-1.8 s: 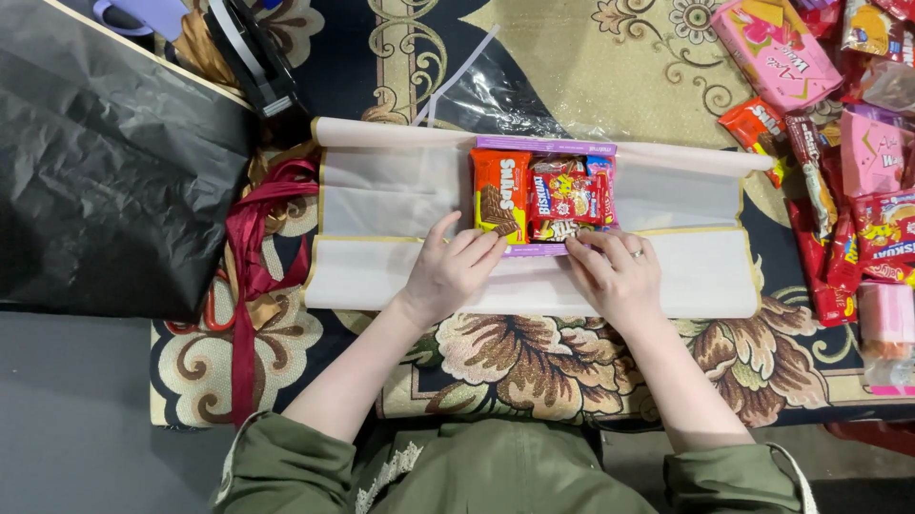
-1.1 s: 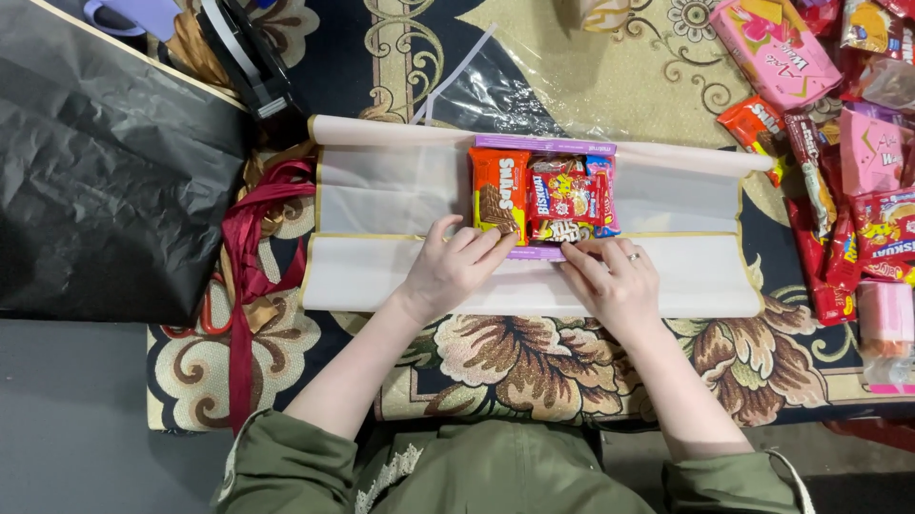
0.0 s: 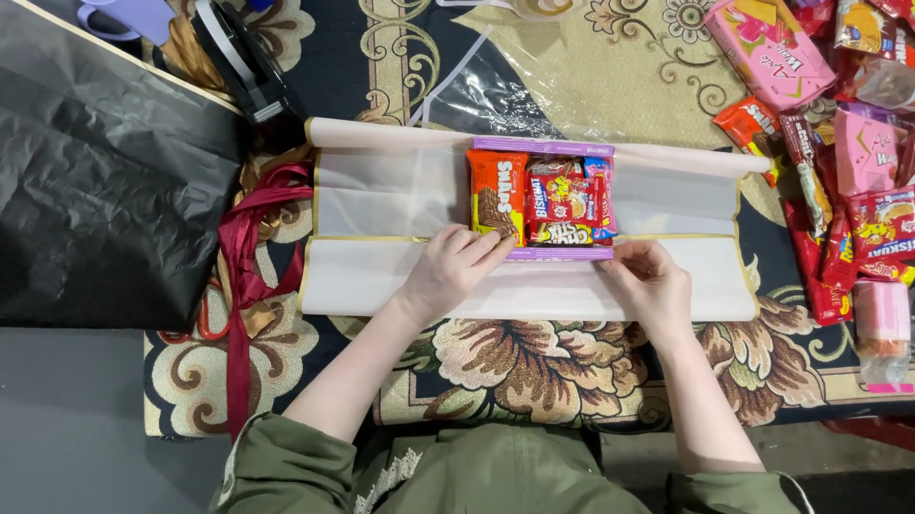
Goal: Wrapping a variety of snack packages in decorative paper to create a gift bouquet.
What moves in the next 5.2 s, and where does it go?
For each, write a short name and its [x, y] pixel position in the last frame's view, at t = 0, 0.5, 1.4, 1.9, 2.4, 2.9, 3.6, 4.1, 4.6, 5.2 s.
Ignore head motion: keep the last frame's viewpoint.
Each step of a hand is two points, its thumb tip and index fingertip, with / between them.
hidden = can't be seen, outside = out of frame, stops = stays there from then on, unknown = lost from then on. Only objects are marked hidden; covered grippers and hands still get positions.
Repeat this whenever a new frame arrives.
pale pink wrapping paper with gold trim: [529, 231] [531, 229] [528, 226] [528, 223] [528, 218] [530, 214] [529, 207] [529, 200] stops
left hand: [495, 249]/[508, 241] [496, 248]/[509, 241] [493, 247]/[497, 245] [501, 250]/[498, 249] [500, 246]/[500, 246] [497, 270]/[506, 261] [490, 278]/[492, 268] [486, 266]/[487, 265] [489, 257]/[487, 257] [486, 250]/[490, 247]
right hand: [603, 264]/[616, 251] [596, 257]/[619, 242] [520, 306]/[524, 302] [531, 309]/[536, 290] [535, 292]/[539, 279] [537, 288]/[539, 280] [557, 283]/[556, 274] [583, 267]/[581, 260] [567, 261]/[563, 250] [541, 257]/[534, 238]

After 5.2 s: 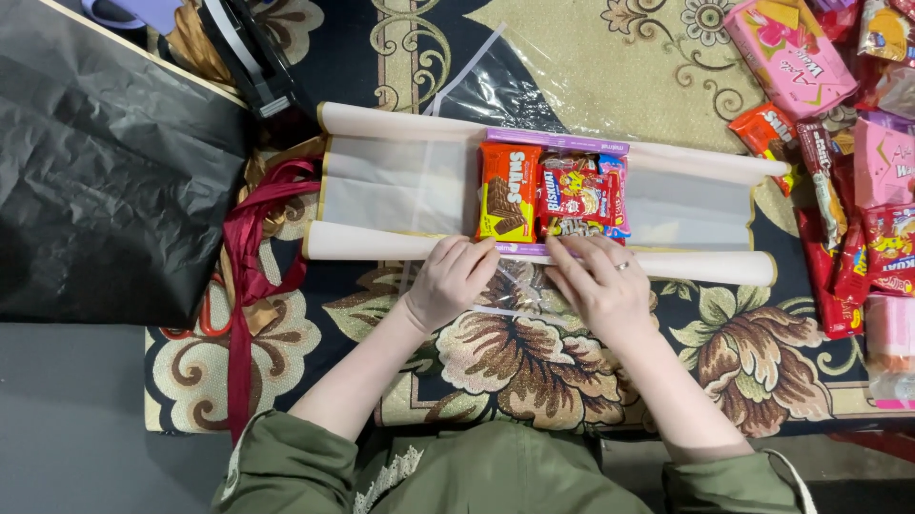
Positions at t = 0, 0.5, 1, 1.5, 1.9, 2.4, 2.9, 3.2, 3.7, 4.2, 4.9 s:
left hand: [494, 253]/[499, 251] [499, 249]/[499, 246] [508, 249]/[509, 239] [511, 248]/[510, 238] [506, 243]/[510, 239] [501, 240]/[511, 242] [503, 241]/[511, 241] stops
right hand: [551, 262]/[544, 243] [530, 246]/[525, 238] [616, 266]/[621, 250] [622, 258]/[625, 251] [629, 255]/[623, 248] [635, 254]/[634, 253] [631, 259]/[632, 249] [635, 254]/[638, 246] [633, 256]/[632, 245] [646, 247]/[630, 239] [625, 257]/[626, 250]

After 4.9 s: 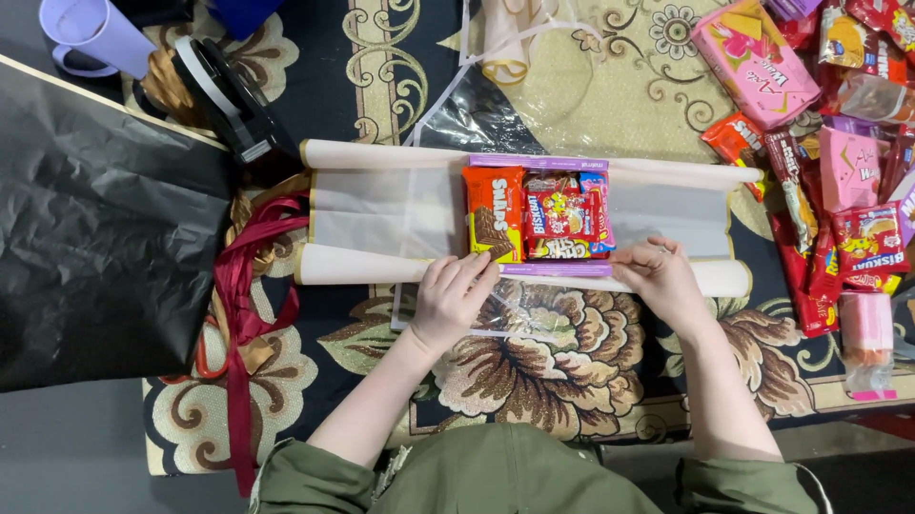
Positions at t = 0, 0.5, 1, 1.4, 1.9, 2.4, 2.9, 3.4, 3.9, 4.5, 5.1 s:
left hand: [495, 271]/[497, 269] [491, 271]/[497, 267] [501, 268]/[501, 256] [498, 276]/[497, 274] [500, 280]/[514, 252] [499, 286]/[522, 252] [498, 286]/[525, 252] [500, 285]/[522, 253] [503, 287]/[521, 248] [504, 289]/[519, 251] [503, 291]/[516, 258]
right hand: [609, 272]/[610, 265] [589, 274]/[585, 268] [535, 273]/[536, 249] [519, 281]/[518, 254] [528, 290]/[529, 243] [532, 255]/[549, 211] [525, 292]/[526, 271] [512, 284]/[511, 276] [523, 290]/[524, 271] [595, 289]/[592, 283] [592, 299]/[589, 294]

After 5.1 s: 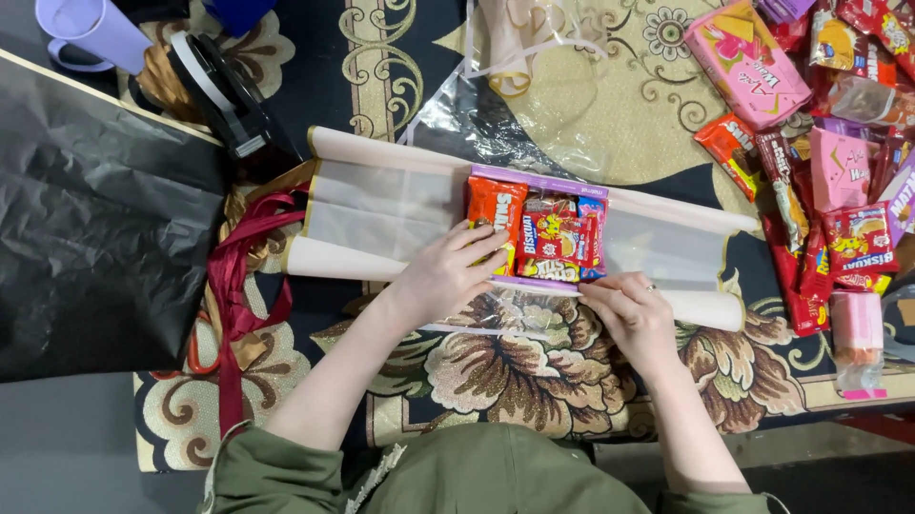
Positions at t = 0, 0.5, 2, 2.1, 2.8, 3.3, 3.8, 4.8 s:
piece of clear tape: hidden hidden hidden hidden hidden hidden [254, 145] [266, 169]
left hand: [496, 287]/[510, 254] [498, 284]/[511, 251] [482, 281]/[486, 256] [477, 272]/[477, 262] [475, 275]/[466, 269] [363, 184]/[366, 180] [248, 142]/[244, 140] [266, 173]/[265, 176]
right hand: [585, 296]/[582, 290] [567, 297]/[577, 260] [503, 279]/[500, 272] stops

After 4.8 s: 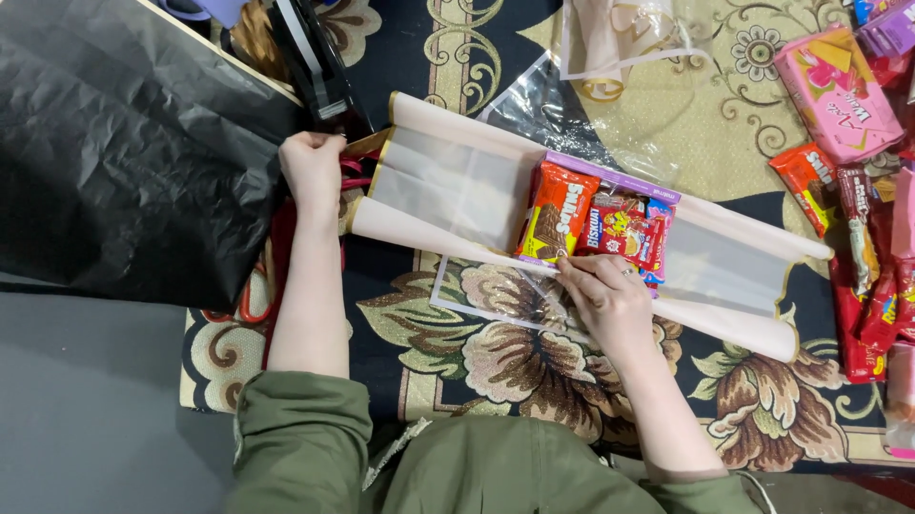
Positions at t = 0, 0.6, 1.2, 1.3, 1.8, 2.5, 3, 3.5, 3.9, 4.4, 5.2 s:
piece of clear tape: [340, 134] [557, 236] [564, 235] [563, 230] [561, 235] [581, 228] [565, 247] [569, 254] hidden hidden hidden
left hand: [340, 138]/[338, 141] [537, 269]/[558, 236] [538, 268]/[561, 236] [539, 268]/[559, 238] [539, 269]/[563, 235] [540, 265]/[573, 223] [541, 268]/[541, 259] [551, 276]/[539, 262] [548, 269]/[536, 259] [545, 263]/[537, 260] [546, 261]/[540, 259]
right hand: [561, 272]/[557, 268] [562, 274]/[562, 264] [567, 237]/[580, 206] [566, 239]/[563, 223] [564, 241]/[565, 236] [588, 232]/[592, 231] [559, 277]/[570, 255] [566, 277]/[576, 245] [567, 274]/[574, 244] [576, 275]/[586, 263] [556, 261]/[565, 253]

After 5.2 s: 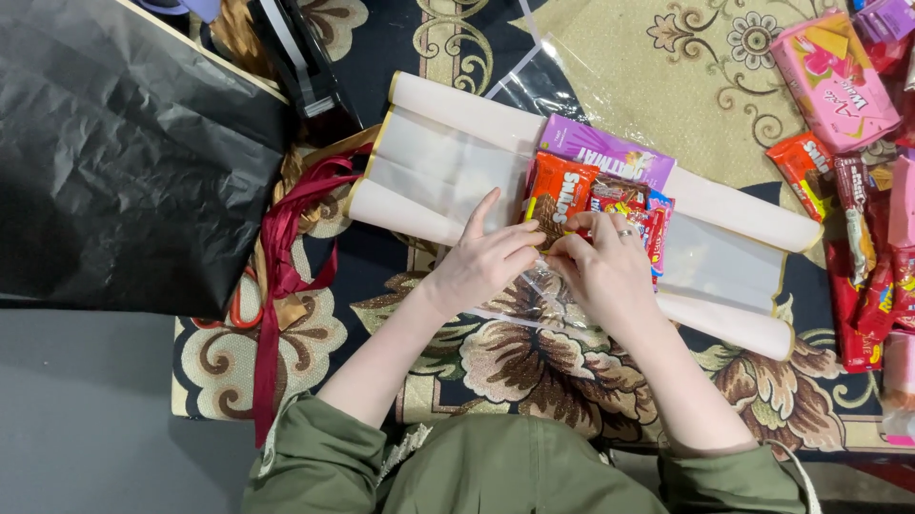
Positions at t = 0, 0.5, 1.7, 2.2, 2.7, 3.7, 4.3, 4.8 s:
piece of clear tape: hidden hidden hidden hidden hidden [328, 120] [329, 131] [467, 208]
left hand: [541, 259]/[535, 257] [541, 258]/[545, 262] [537, 258]/[548, 256] [571, 274]/[585, 256] [493, 190]/[502, 179] [330, 125]/[332, 127] [321, 135]/[325, 136] [474, 214]/[468, 205]
right hand: [552, 257]/[561, 250] [549, 255]/[555, 245] [630, 298]/[640, 280] [637, 288]/[640, 280] [633, 285]/[645, 255] [630, 286]/[645, 259] [657, 289]/[672, 257] outside

